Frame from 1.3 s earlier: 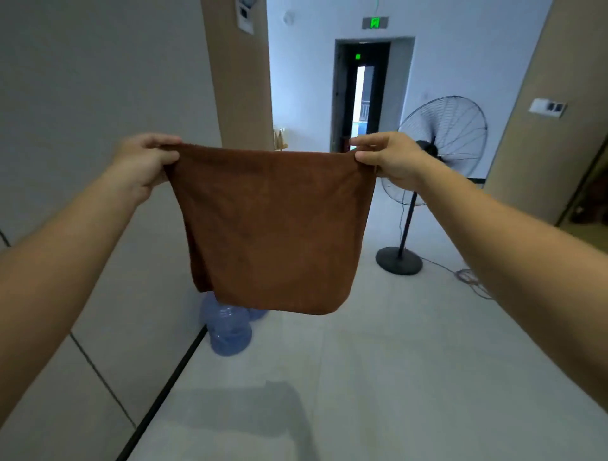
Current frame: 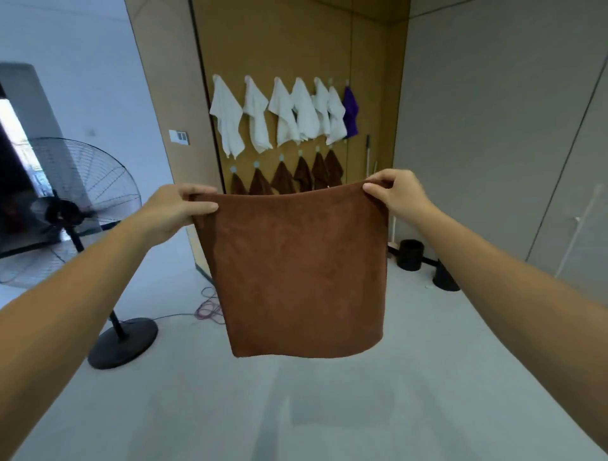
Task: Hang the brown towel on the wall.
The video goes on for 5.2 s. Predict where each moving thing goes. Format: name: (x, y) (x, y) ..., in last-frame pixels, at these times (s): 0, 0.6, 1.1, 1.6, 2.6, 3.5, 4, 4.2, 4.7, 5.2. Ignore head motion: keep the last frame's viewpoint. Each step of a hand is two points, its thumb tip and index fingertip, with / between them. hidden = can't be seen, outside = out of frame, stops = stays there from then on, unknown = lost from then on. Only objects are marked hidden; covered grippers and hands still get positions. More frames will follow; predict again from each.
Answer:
brown towel: (299, 271) (357, 207) (394, 186) (408, 170) (389, 155) (364, 157) (357, 155) (356, 156) stops
left hand: (212, 207)/(217, 196) (305, 165)/(305, 167) (353, 155)/(366, 161) (383, 151)/(384, 150) (377, 143)/(382, 143) (353, 146)/(357, 146) (346, 146)/(349, 145) (344, 148)/(346, 146) stops
right hand: (364, 184)/(362, 183) (399, 161)/(400, 161) (434, 148)/(424, 149) (423, 143)/(421, 142) (400, 139)/(394, 139) (366, 143)/(365, 142) (358, 143)/(355, 144) (356, 145)/(352, 145) (352, 145)/(348, 143) (352, 144)/(347, 142)

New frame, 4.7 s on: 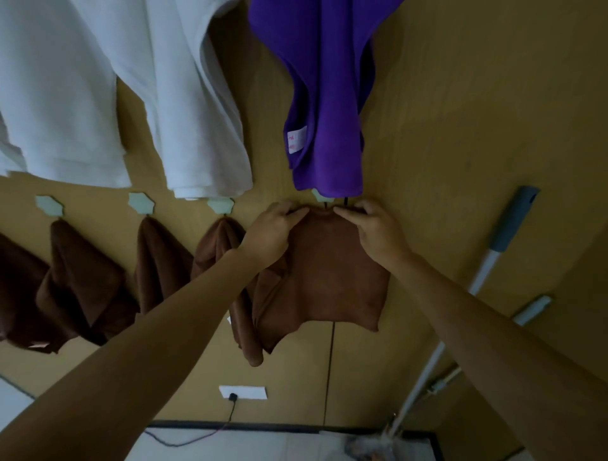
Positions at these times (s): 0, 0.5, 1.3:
brown towel: (323, 269) (319, 266) (328, 283)
left hand: (278, 226)/(304, 206) (280, 226)/(302, 202) (326, 240)/(316, 237)
right hand: (360, 220)/(339, 206) (357, 214)/(337, 201) (339, 237)/(341, 223)

